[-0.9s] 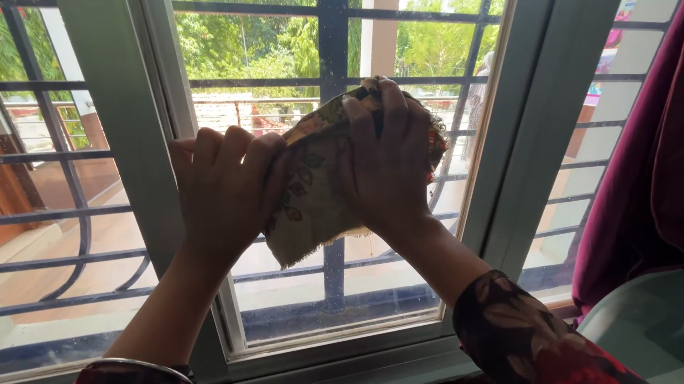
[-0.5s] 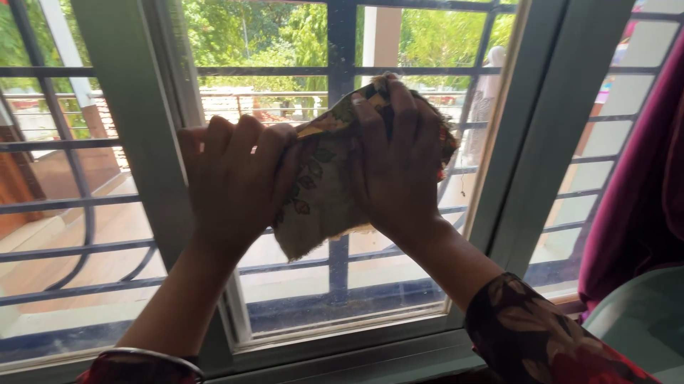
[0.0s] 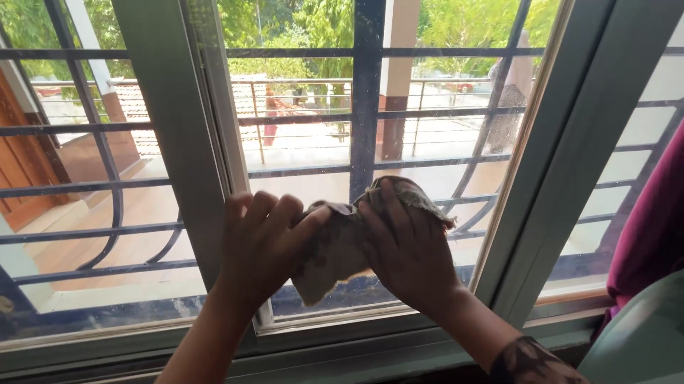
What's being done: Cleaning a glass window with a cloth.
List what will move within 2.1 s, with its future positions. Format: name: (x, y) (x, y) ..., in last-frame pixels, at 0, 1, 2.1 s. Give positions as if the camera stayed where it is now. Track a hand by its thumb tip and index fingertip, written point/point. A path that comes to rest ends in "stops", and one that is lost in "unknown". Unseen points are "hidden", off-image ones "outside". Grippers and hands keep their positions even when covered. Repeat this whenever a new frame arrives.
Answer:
floral patterned cloth: (358, 237) (365, 247) (340, 237)
left hand: (316, 230)/(323, 210) (306, 247)/(317, 221) (339, 263)/(321, 225)
right hand: (366, 239)/(367, 201) (380, 249)/(392, 195) (344, 254)/(349, 217)

